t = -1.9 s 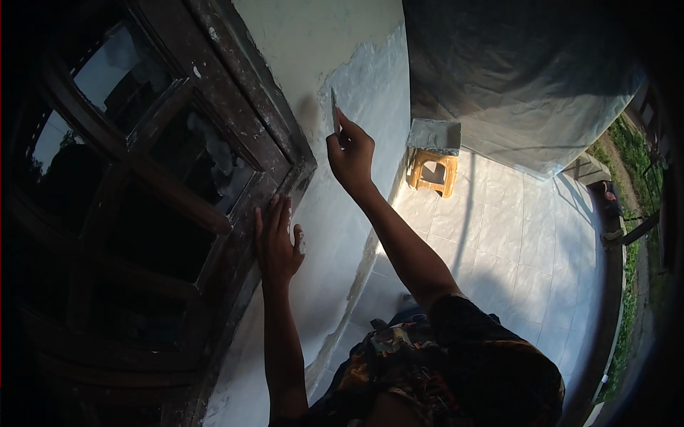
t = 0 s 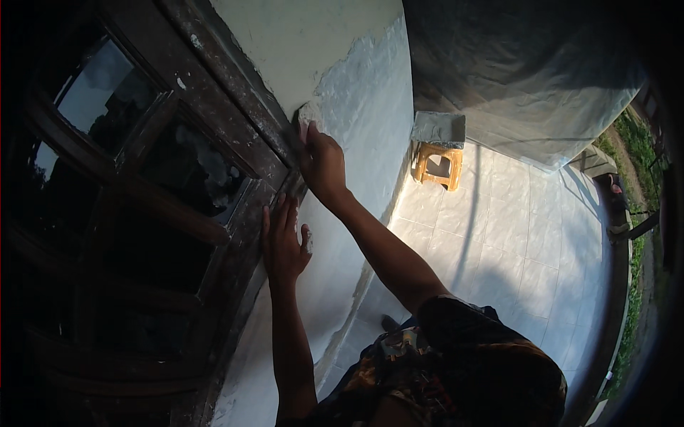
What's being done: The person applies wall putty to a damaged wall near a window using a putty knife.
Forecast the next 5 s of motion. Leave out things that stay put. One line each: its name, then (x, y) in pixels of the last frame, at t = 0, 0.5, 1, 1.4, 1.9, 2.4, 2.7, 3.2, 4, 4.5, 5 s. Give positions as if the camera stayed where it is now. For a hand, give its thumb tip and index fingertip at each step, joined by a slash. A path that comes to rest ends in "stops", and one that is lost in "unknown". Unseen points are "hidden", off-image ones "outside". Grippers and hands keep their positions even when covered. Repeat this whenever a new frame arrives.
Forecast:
pink plastic putty knife: (308, 121) (302, 132) (312, 123) (323, 124) (326, 127) (325, 127) (300, 177) (307, 172) (300, 157) (290, 171) (282, 187)
right hand: (311, 151)/(312, 130) (299, 164)/(301, 140) (312, 156)/(313, 133) (323, 154)/(321, 129) (324, 158)/(323, 134) (327, 157)/(325, 133) (313, 197)/(306, 171) (316, 195)/(308, 170) (307, 190)/(301, 164) (302, 199)/(296, 173) (303, 205)/(295, 180)

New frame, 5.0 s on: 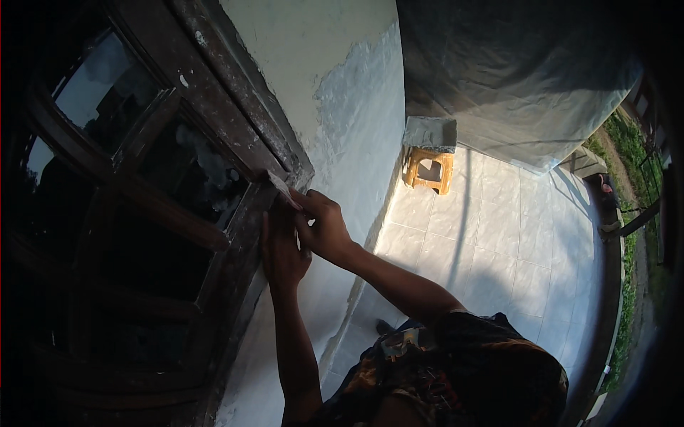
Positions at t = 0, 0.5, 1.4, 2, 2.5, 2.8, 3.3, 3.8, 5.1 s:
pink plastic putty knife: (283, 189) (385, 149) (446, 119) (439, 133) (430, 152) (431, 158) (432, 158) (443, 167) (428, 153)
left hand: (301, 230)/(294, 206) (307, 222)/(297, 199) (418, 143)/(416, 130) (412, 126)/(411, 121) (414, 150)/(414, 149) (418, 157)/(416, 155) stops
right hand: (304, 207)/(296, 182) (391, 163)/(383, 156) (452, 125)/(448, 122) (440, 136)/(438, 135) (432, 158)/(430, 153) (428, 162)/(426, 158) (434, 160)/(433, 161) (450, 168)/(449, 168) (432, 154)/(426, 153)

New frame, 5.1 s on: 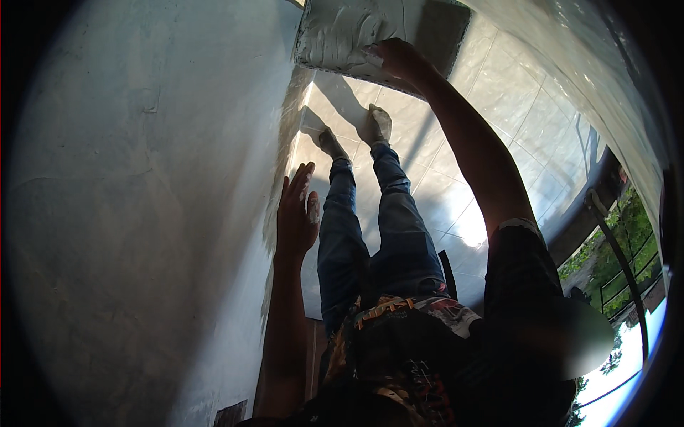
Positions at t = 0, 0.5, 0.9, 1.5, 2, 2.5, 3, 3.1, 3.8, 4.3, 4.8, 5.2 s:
pink plastic putty knife: (375, 54) (407, 46) (366, 29) (368, 26) (387, 38) (401, 39) (420, 55) (419, 77) outside (374, 425) outside (244, 426)
left hand: (313, 189)/(314, 163) (316, 191)/(319, 166) (314, 198)/(312, 174) (325, 195)/(323, 172) (319, 198)/(319, 173) (324, 200)/(322, 174) (307, 218)/(304, 180) (303, 238)/(295, 201) outside outside outside outside
right hand: (383, 59)/(370, 50) (400, 44)/(395, 37) (373, 29)/(369, 23) (373, 35)/(365, 25) (397, 37)/(392, 27) (415, 38)/(407, 29) (441, 67)/(422, 45) (445, 94)/(425, 70) outside (384, 422)/(382, 426) (322, 422)/(315, 426) (255, 416)/(249, 426)

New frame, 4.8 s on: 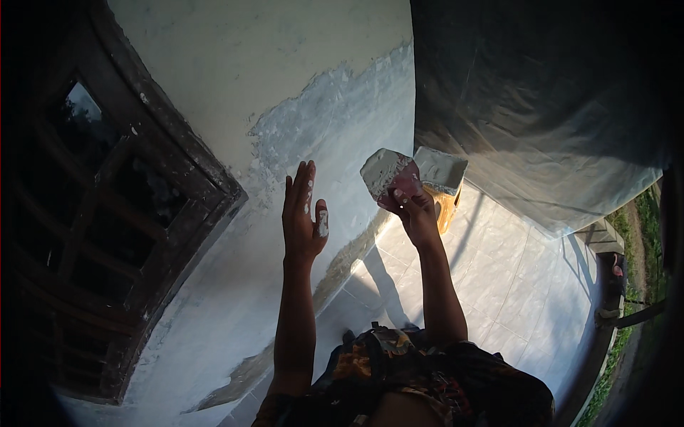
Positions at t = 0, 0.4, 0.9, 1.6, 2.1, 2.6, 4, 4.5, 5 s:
pink plastic putty knife: (389, 178) (309, 169) (279, 142) (277, 147) (282, 147) (273, 151) (287, 161) (285, 161) (291, 169)
left hand: (322, 198)/(313, 164) (238, 203)/(226, 171) (241, 195)/(226, 163) unknown
right hand: (396, 193)/(392, 184) (315, 187)/(309, 174) (284, 160)/(276, 143) (286, 164)/(275, 148) (290, 166)/(280, 147) (281, 167)/(272, 149) (289, 173)/(286, 156) (287, 174)/(283, 156) (295, 183)/(289, 165)

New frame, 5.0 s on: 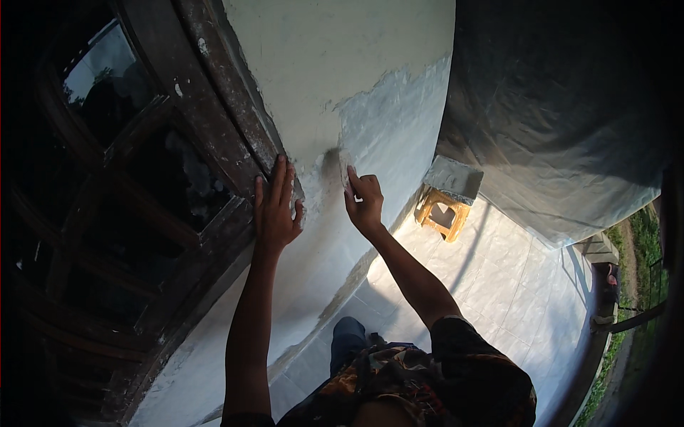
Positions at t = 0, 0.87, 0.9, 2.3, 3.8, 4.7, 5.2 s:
pink plastic putty knife: (346, 171) (371, 150) (371, 151) (362, 157) (427, 170) (460, 207) (447, 221)
right hand: (348, 187)/(347, 166) (369, 169)/(363, 165) (369, 169)/(362, 166) (356, 177)/(356, 164) (425, 183)/(420, 177) (458, 210)/(458, 210) (452, 224)/(449, 224)

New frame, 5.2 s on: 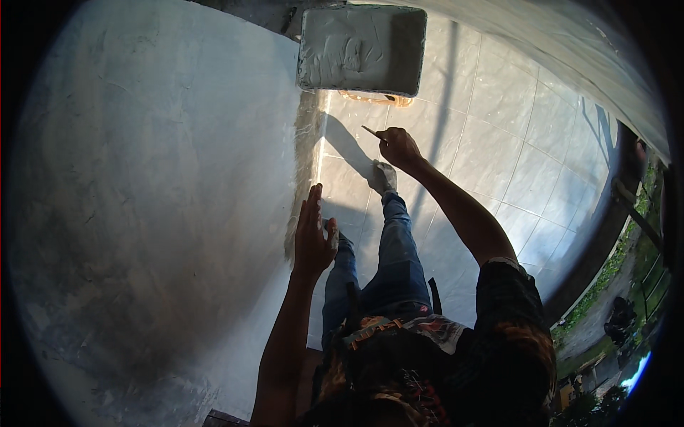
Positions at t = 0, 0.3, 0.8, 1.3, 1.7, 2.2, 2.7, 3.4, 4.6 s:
pink plastic putty knife: (374, 133) (383, 106) (382, 111) (354, 68) (358, 55) (331, 66) (343, 69) (371, 126) (247, 402)
right hand: (384, 141)/(380, 137) (390, 109)/(384, 107) (382, 117)/(381, 115) (358, 68)/(359, 62) (360, 41)/(352, 41) (328, 64)/(327, 61) (336, 66)/(338, 64) (379, 121)/(363, 113) (260, 404)/(248, 400)

